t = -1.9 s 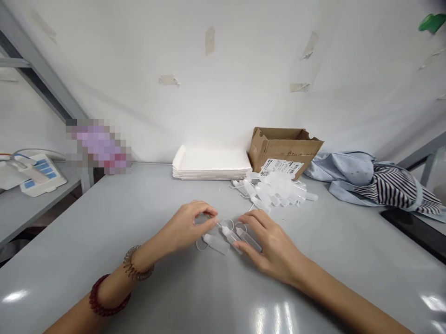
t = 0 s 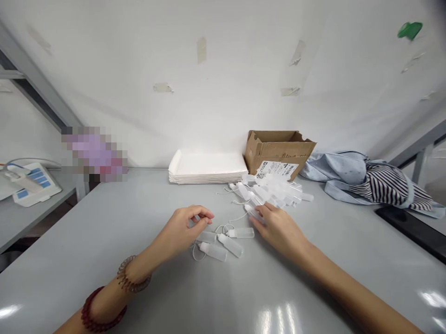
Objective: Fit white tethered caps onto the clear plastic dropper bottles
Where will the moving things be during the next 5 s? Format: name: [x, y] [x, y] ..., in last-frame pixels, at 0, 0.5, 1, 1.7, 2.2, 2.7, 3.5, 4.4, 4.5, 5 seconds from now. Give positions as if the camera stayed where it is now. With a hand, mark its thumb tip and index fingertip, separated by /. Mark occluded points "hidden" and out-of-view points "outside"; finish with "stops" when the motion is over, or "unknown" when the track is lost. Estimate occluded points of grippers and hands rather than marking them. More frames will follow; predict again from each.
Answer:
clear dropper bottle with white tethered cap: [254, 212] [253, 213] [250, 219] [238, 234] [235, 238] [237, 238] [239, 236] stops
left hand: [209, 218]/[214, 221] [217, 219]/[220, 219] [221, 223]/[223, 240] [218, 223]/[219, 225] [218, 221]/[220, 217] [218, 223]/[219, 221] [220, 224]/[222, 222] [218, 222]/[228, 223] [218, 222]/[227, 224] [213, 219]/[221, 214]
right hand: [254, 217]/[257, 222] [251, 212]/[259, 226] [245, 224]/[249, 218] [240, 242]/[239, 235] [237, 246]/[236, 238] [240, 249]/[238, 246] [242, 246]/[237, 241] [240, 239]/[239, 233] stops

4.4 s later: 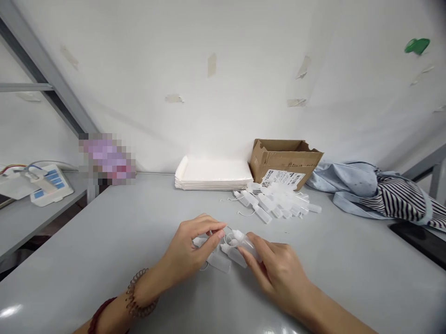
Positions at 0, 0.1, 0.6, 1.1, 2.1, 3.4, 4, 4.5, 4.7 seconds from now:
clear dropper bottle with white tethered cap: [246, 243] [246, 244] [245, 245] [245, 245] [245, 248] [243, 248] [243, 250] [245, 246] [256, 227]
left hand: [223, 232]/[233, 232] [223, 231]/[232, 234] [218, 228]/[226, 223] [220, 231]/[230, 228] [218, 236]/[230, 237] [220, 237]/[230, 239] [219, 238]/[227, 245] [219, 237]/[230, 237] [214, 228]/[225, 225]
right hand: [245, 250]/[243, 244] [244, 252]/[242, 245] [243, 253]/[242, 244] [245, 253]/[242, 241] [243, 256]/[242, 245] [243, 257]/[242, 248] [242, 257]/[242, 250] [245, 250]/[242, 245] [253, 232]/[250, 227]

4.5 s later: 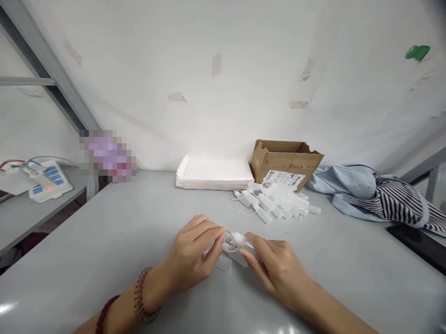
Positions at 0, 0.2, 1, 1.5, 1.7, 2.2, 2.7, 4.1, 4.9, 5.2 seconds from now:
clear dropper bottle with white tethered cap: [246, 245] [257, 226] [246, 248] [243, 254] stops
clear dropper bottle with white tethered cap: hidden hidden hidden hidden hidden [257, 189] [252, 198] [256, 227] [246, 237] [247, 238]
left hand: [220, 236]/[232, 236] [215, 227]/[226, 224] [215, 224]/[226, 222] [215, 226]/[227, 225] [217, 228]/[229, 227] [216, 227]/[228, 226] [211, 221]/[224, 210] [226, 235]/[228, 247] [221, 225]/[224, 228] [222, 224]/[224, 227]
right hand: [245, 249]/[243, 244] [254, 231]/[250, 226] [246, 236]/[237, 236] [273, 211]/[254, 205] [258, 205]/[248, 200] [248, 201]/[251, 200] [251, 205]/[251, 207] [259, 230]/[257, 220] [251, 243]/[246, 231] [252, 243]/[247, 232]

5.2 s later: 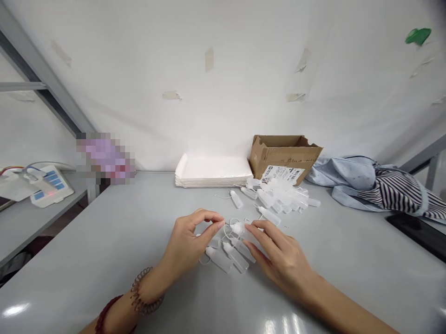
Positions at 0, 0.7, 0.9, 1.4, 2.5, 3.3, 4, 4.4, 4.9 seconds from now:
right hand: [252, 239]/[247, 228] [250, 246]/[243, 234] [250, 248]/[243, 235] [253, 248]/[247, 238] [254, 249]/[250, 239] [254, 250]/[252, 240] [256, 248]/[252, 237] [258, 246]/[250, 234] [258, 241]/[252, 228]

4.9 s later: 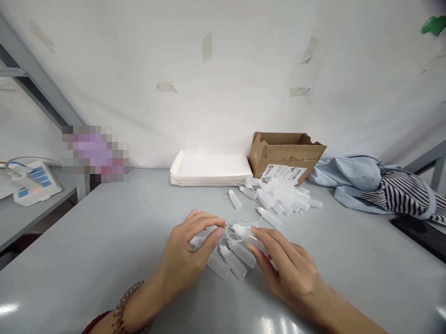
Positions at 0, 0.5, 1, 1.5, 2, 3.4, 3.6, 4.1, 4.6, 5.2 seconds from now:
clear dropper bottle with white tethered cap: [270, 218] [270, 218] [270, 218] [270, 218] [270, 218] [273, 219] [271, 219] [269, 221] [271, 231] [260, 242]
left hand: [219, 230]/[228, 228] [222, 233]/[234, 226] [223, 240]/[237, 228] [223, 241]/[238, 230] [224, 244]/[241, 230] [206, 220]/[199, 192] [208, 222]/[203, 194] [209, 224]/[207, 198] [225, 236]/[229, 216] [223, 229]/[230, 230]
right hand: [258, 247]/[251, 233] [256, 248]/[251, 235] [257, 249]/[251, 236] [257, 249]/[250, 236] [256, 248]/[251, 236] [266, 214]/[266, 213] [269, 215]/[272, 220] [267, 221]/[265, 216] [262, 230]/[259, 220] [255, 244]/[247, 220]

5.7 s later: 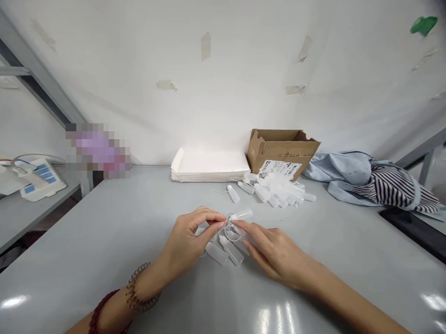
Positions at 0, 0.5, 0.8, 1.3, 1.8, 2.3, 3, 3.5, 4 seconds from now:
clear dropper bottle with white tethered cap: [247, 237] [245, 240] [245, 239] [244, 240] [244, 237] [243, 241] [245, 246] [248, 237] [248, 237]
left hand: [223, 223]/[229, 225] [224, 223]/[228, 225] [224, 222]/[226, 223] [224, 223]/[226, 226] [225, 222]/[225, 224] [228, 228]/[226, 229] [231, 238]/[228, 240] [227, 226]/[233, 226] [226, 227]/[236, 224]
right hand: [247, 243]/[233, 224] [246, 247]/[232, 229] [246, 246]/[233, 228] [248, 246]/[233, 230] [248, 248]/[232, 229] [249, 252]/[234, 232] [249, 258]/[236, 244] [250, 244]/[241, 230] [247, 247]/[240, 232]

